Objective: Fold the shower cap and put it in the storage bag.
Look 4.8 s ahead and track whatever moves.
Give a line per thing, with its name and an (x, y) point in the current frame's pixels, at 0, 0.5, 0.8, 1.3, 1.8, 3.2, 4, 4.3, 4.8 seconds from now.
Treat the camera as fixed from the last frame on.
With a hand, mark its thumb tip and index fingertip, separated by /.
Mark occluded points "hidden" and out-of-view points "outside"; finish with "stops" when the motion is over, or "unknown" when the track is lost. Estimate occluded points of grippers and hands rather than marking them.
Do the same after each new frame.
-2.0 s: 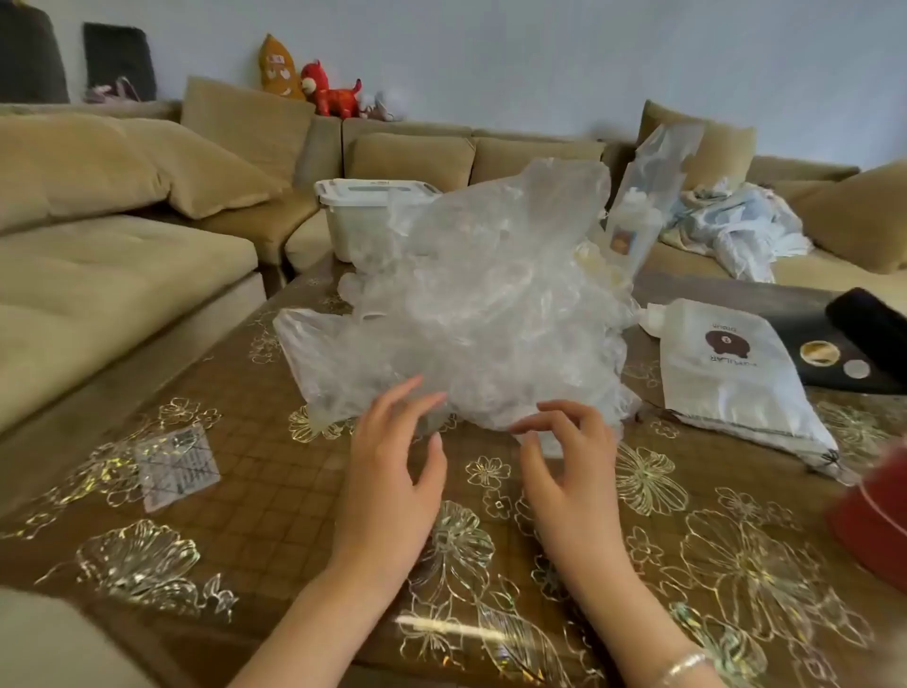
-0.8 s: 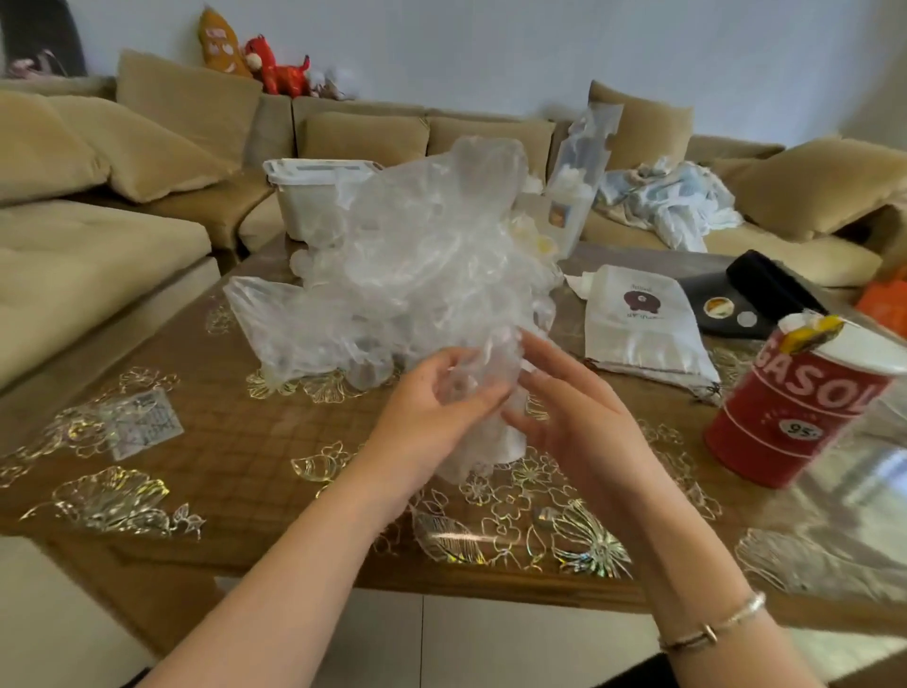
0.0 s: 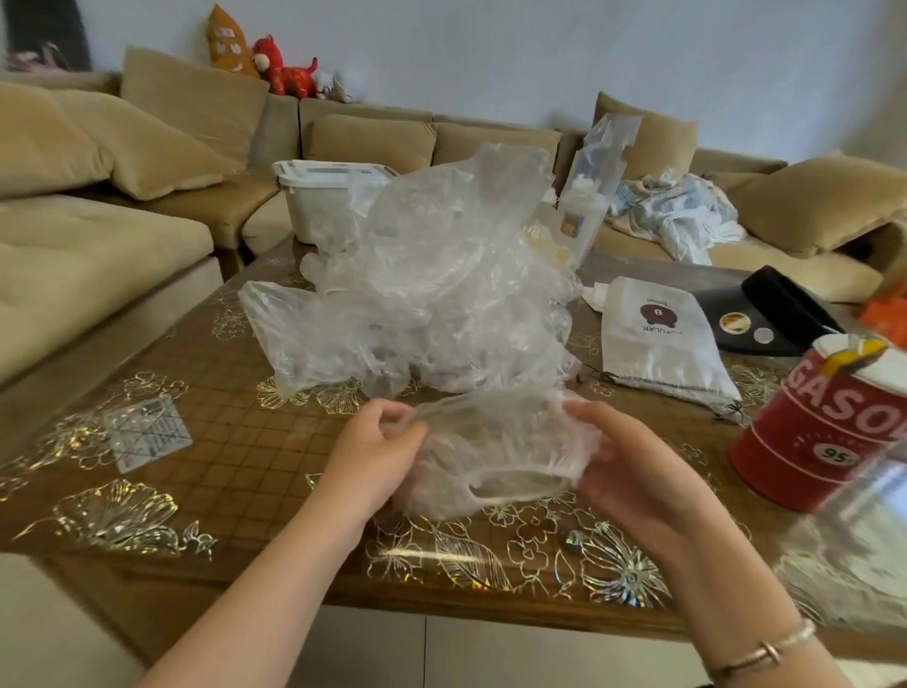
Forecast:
clear plastic shower cap: (493, 451) (508, 441) (477, 417) (492, 429) (491, 458) (450, 474) (452, 480) (462, 454) (454, 458)
left hand: (426, 413)/(427, 409) (498, 424)/(490, 422) (460, 393)/(468, 386) (397, 409)/(421, 390) (471, 397)/(462, 417) (424, 387)/(420, 358) (454, 552)/(437, 466) (402, 435)/(405, 463) (406, 416)/(385, 394)
right hand: (555, 410)/(523, 408) (563, 363)/(511, 378) (492, 407)/(470, 411) (554, 395)/(560, 395) (519, 399)/(522, 366) (485, 429)/(467, 393) (504, 507)/(483, 495) (527, 430)/(530, 474) (511, 433)/(535, 433)

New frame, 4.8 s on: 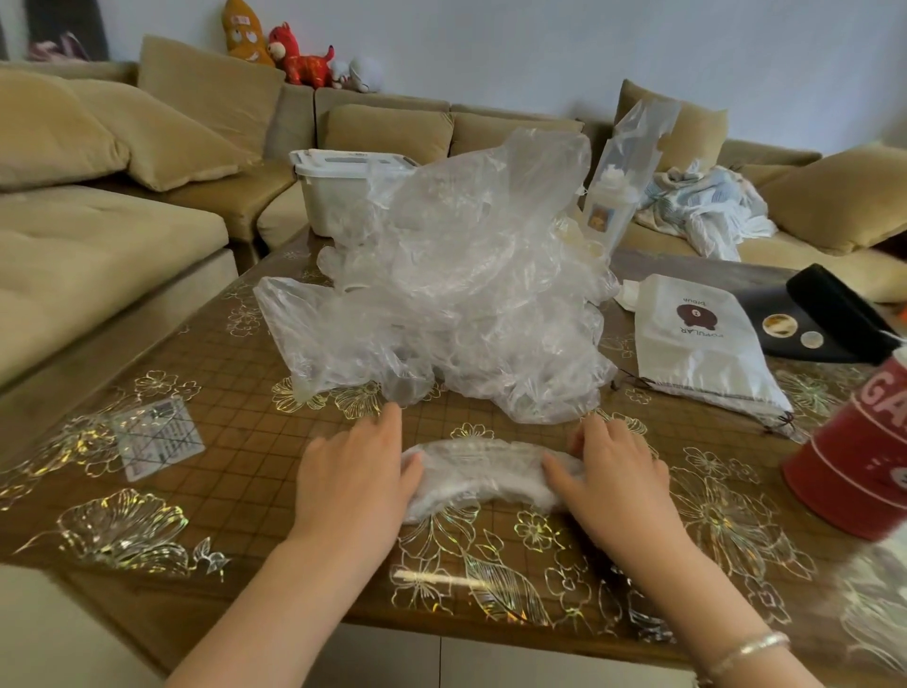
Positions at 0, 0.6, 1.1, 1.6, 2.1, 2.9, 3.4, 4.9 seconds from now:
clear plastic shower cap: (483, 472) (508, 517) (454, 455) (462, 457) (460, 444) (450, 441) (461, 459) (461, 459)
left hand: (432, 427)/(409, 401) (528, 490)/(527, 457) (440, 441)/(458, 412) (452, 488)/(481, 486) (466, 458)/(456, 451) (429, 444)/(418, 415) (441, 437)/(435, 425) (426, 421)/(435, 425)
right hand: (545, 445)/(570, 446) (563, 409)/(559, 410) (479, 540)/(462, 477) (500, 526)/(478, 504) (470, 438)/(490, 434) (483, 475)/(462, 463) (488, 437)/(496, 430) (484, 441)/(503, 417)

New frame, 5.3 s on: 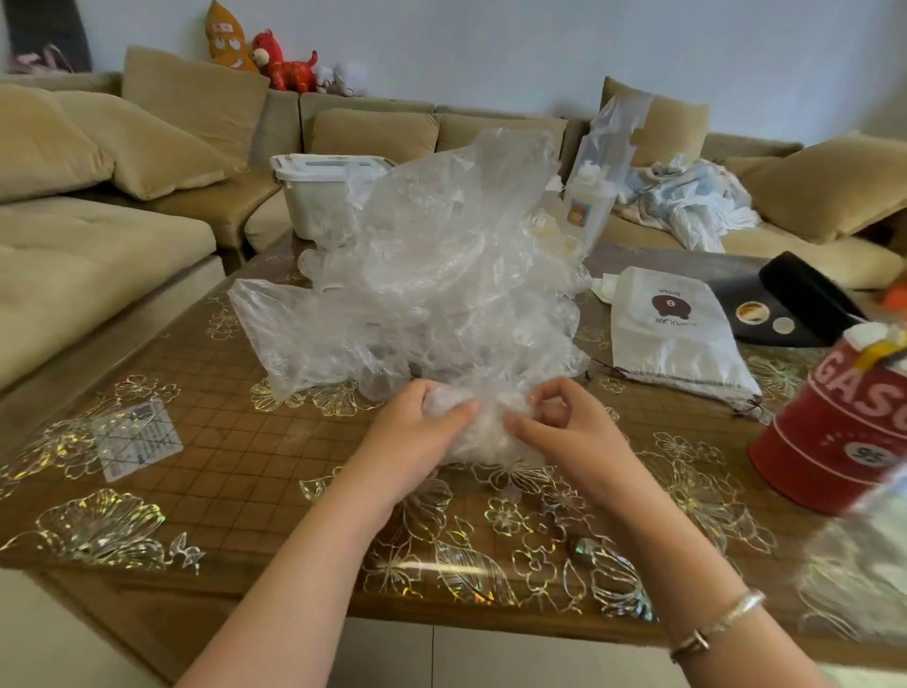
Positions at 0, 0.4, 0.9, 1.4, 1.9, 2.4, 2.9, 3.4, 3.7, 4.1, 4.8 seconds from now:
clear plastic shower cap: (486, 421) (569, 388) (650, 351) (628, 365) (627, 380) (707, 410) hidden hidden hidden hidden hidden
white drawstring storage bag with bear print: (676, 333) (676, 333) (678, 324) (666, 341) (634, 347) (680, 419) (648, 386) (638, 367) (642, 360) (646, 373) (646, 373)
left hand: (481, 393)/(462, 388) (548, 370)/(537, 363) (541, 378)/(548, 377) (551, 391)/(557, 382) (572, 406)/(564, 388) (604, 423)/(610, 428) (604, 420)/(622, 406) (589, 399)/(600, 377) (621, 420)/(610, 369) (467, 389)/(495, 375) (491, 385)/(432, 329)
right hand: (502, 418)/(521, 404) (606, 395)/(592, 384) (652, 363)/(652, 347) (653, 375)/(647, 359) (660, 388)/(648, 372) (700, 429)/(705, 400) (635, 428)/(618, 439) (618, 381)/(632, 403) (660, 397)/(630, 391) (543, 369)/(534, 376) (564, 343)/(551, 325)

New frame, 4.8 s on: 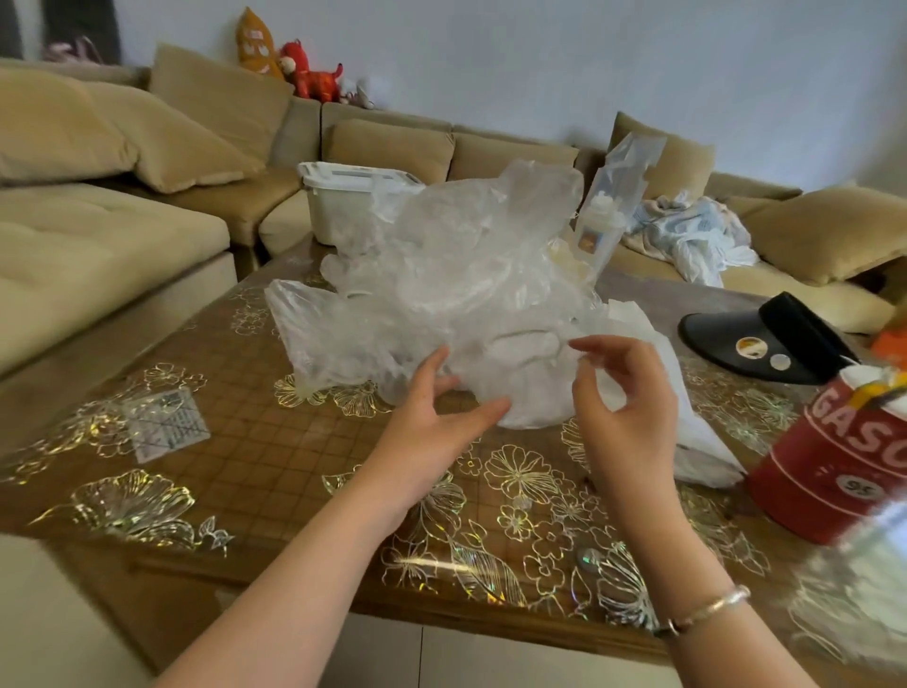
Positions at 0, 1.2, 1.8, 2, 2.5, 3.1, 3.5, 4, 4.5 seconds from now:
clear plastic shower cap: (522, 376) (472, 440) (514, 507) (509, 488) (472, 464) (455, 468) (463, 472) (469, 459) (464, 451)
left hand: (515, 396)/(457, 340) (453, 407)/(453, 358) (470, 383)/(486, 434) (486, 424)/(480, 438) (419, 421)/(404, 416) (459, 497)/(440, 416) (465, 548)/(444, 491) (425, 438)/(426, 485) (421, 399)/(402, 447)
right hand: (584, 361)/(574, 344) (517, 418)/(491, 446) (524, 410)/(526, 421) (566, 368)/(540, 392) (529, 427)/(549, 407) (480, 496)/(480, 423) (515, 518)/(511, 508) (519, 479)/(518, 501) (512, 418)/(525, 458)

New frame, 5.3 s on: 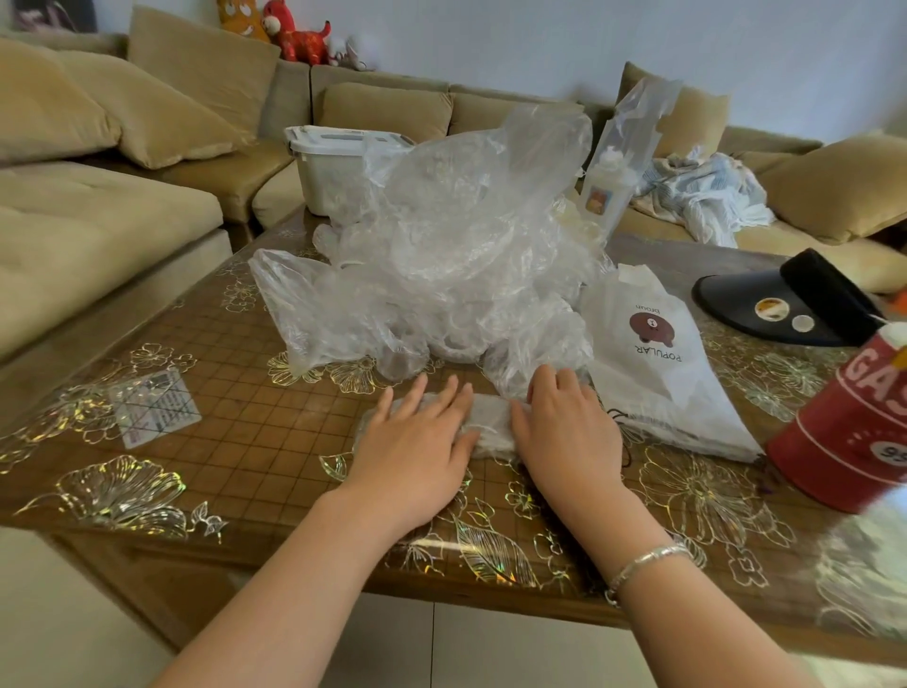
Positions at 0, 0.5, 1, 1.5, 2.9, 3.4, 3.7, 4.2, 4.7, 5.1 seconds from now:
clear plastic shower cap: (486, 426) (495, 415) (453, 428) (450, 431) (450, 420) (452, 404) (457, 414) (476, 421) (473, 403) (593, 416)
left hand: (478, 420)/(473, 372) (467, 383)/(466, 345) (455, 406)/(455, 378) (415, 401)/(418, 331) (429, 424)/(422, 395) (449, 434)/(448, 407) (433, 417)/(441, 411) (465, 413)/(462, 365) (461, 377)/(446, 339) (568, 393)/(553, 365)
right hand: (515, 387)/(535, 380) (513, 393)/(526, 415) (533, 359)/(538, 336) (501, 471)/(480, 459) (453, 475)/(440, 418) (473, 421)/(454, 397) (477, 402)/(480, 395) (485, 408)/(494, 380) (491, 400)/(496, 390) (615, 430)/(622, 370)

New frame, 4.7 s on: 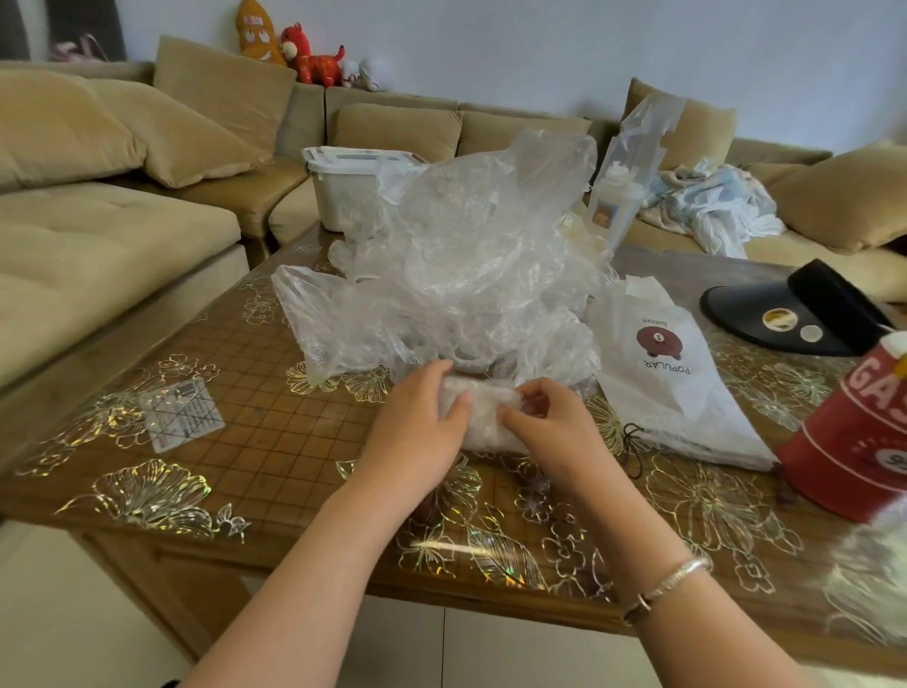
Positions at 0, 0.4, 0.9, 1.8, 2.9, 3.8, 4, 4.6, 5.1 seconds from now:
clear plastic shower cap: (483, 411) (599, 423) (727, 438) (666, 381) hidden hidden hidden hidden hidden
clear plastic shower cap: (550, 352) (550, 352) (550, 352) (550, 352) (550, 361) (522, 405) (512, 407) (530, 464) (496, 425)
left hand: (471, 385)/(456, 349) (575, 401)/(560, 374) (673, 450)/(661, 438) (627, 419)/(666, 395) (525, 406)/(567, 398) (507, 375)/(505, 395) (489, 357)/(493, 386) (538, 398)/(516, 381) (473, 367)/(474, 363)
right hand: (500, 408)/(505, 398) (621, 437)/(626, 379) (754, 447)/(735, 423) (648, 407)/(638, 406) (595, 396)/(586, 392) (562, 378)/(553, 353) (528, 392)/(520, 389) (557, 375)/(559, 390) (520, 401)/(498, 414)

